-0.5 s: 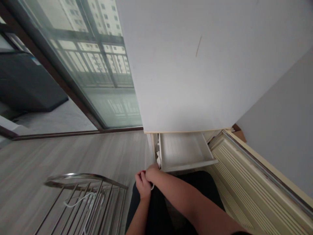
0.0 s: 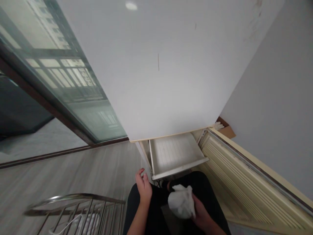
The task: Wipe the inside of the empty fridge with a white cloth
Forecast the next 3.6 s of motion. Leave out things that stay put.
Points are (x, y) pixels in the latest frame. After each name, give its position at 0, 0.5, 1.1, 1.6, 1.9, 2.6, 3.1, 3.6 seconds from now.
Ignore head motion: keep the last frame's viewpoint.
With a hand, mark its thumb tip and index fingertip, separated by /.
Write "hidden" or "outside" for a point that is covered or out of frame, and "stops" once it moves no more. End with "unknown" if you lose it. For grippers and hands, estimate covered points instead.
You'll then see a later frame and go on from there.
white cloth: (181, 202) (209, 163) (195, 160) (190, 152) (187, 149) (190, 145) (191, 141) (187, 160)
left hand: (146, 173)/(145, 169) (162, 165)/(159, 163) (163, 165)/(159, 165) (163, 165)/(159, 165) (163, 166)/(159, 165) (162, 165)/(157, 161) stops
right hand: (188, 193)/(179, 195) (202, 166)/(198, 158) (193, 169)/(188, 161) unknown

